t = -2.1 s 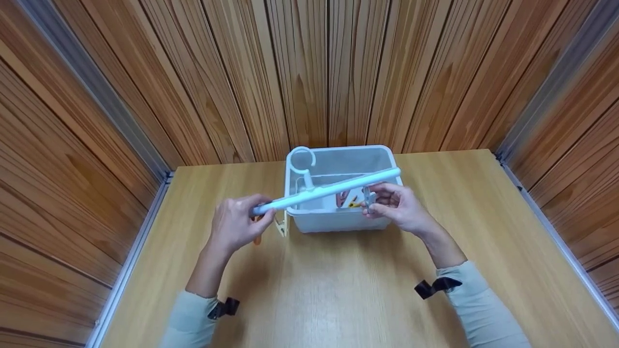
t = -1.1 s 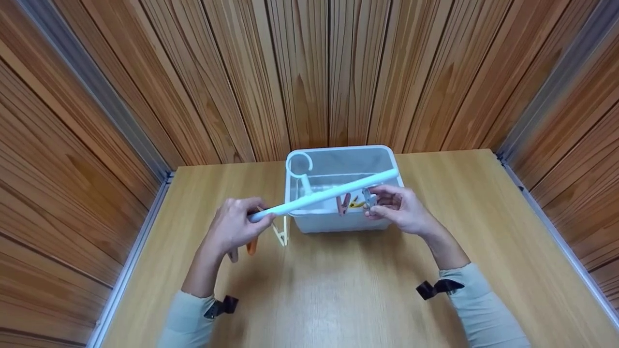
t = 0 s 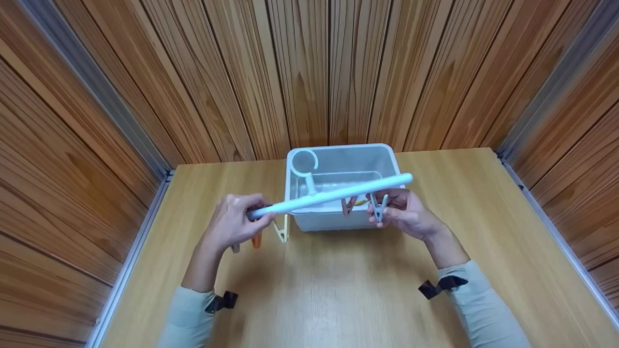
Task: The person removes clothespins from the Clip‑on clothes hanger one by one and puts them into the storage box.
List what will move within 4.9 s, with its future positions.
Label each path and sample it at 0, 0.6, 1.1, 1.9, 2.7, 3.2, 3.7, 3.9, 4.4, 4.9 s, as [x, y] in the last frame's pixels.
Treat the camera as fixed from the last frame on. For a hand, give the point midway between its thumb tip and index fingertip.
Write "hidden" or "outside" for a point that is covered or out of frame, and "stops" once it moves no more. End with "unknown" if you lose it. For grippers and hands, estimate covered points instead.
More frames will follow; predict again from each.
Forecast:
light blue clip-on clothes hanger: [327, 196] [325, 191] [327, 191] [327, 187] [325, 179] [316, 174] [304, 171] stops
gray-blue clothespin: [378, 209] [374, 197] [373, 194] [373, 189] [376, 186] [379, 179] [380, 170] [383, 165] [389, 157] [384, 156]
pink clothespin: [348, 206] [343, 199] [345, 197] [347, 194] [346, 185] [337, 179] [324, 174] stops
left hand: [278, 213] [278, 209] [281, 211] [281, 207] [279, 202] [271, 202] [260, 203] stops
right hand: [382, 206] [376, 200] [377, 198] [376, 192] [378, 189] [382, 183] [384, 174] [387, 169] [392, 162] [388, 159]

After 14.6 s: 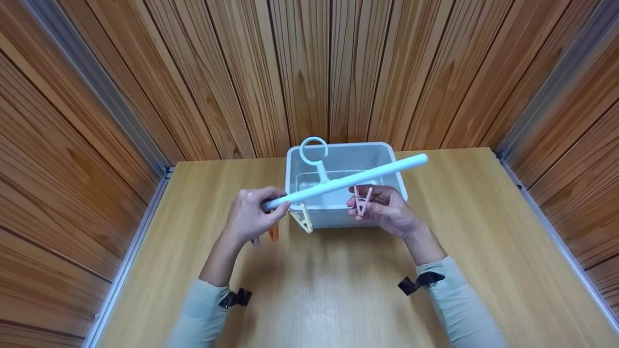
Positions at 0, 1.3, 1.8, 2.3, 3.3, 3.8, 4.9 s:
pink clothespin: [362, 201] [360, 203] [359, 200] [356, 197] [356, 193] [356, 191] [355, 188]

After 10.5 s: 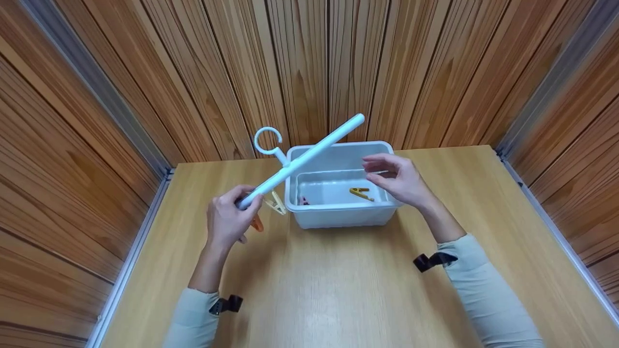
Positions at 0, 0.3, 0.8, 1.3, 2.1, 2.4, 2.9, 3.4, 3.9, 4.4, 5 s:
light blue clip-on clothes hanger: [300, 162] [303, 165] [309, 173] [312, 176] [323, 201] [327, 208] [327, 214] [328, 216] stops
left hand: [263, 194] [264, 195] [267, 198] [266, 199] [279, 210] [282, 213] [284, 215] [286, 216] stops
right hand: [370, 169] [372, 169] [376, 169] [381, 169] [386, 174] [380, 184] [373, 195] [370, 205] [367, 212] [368, 221] [370, 223]

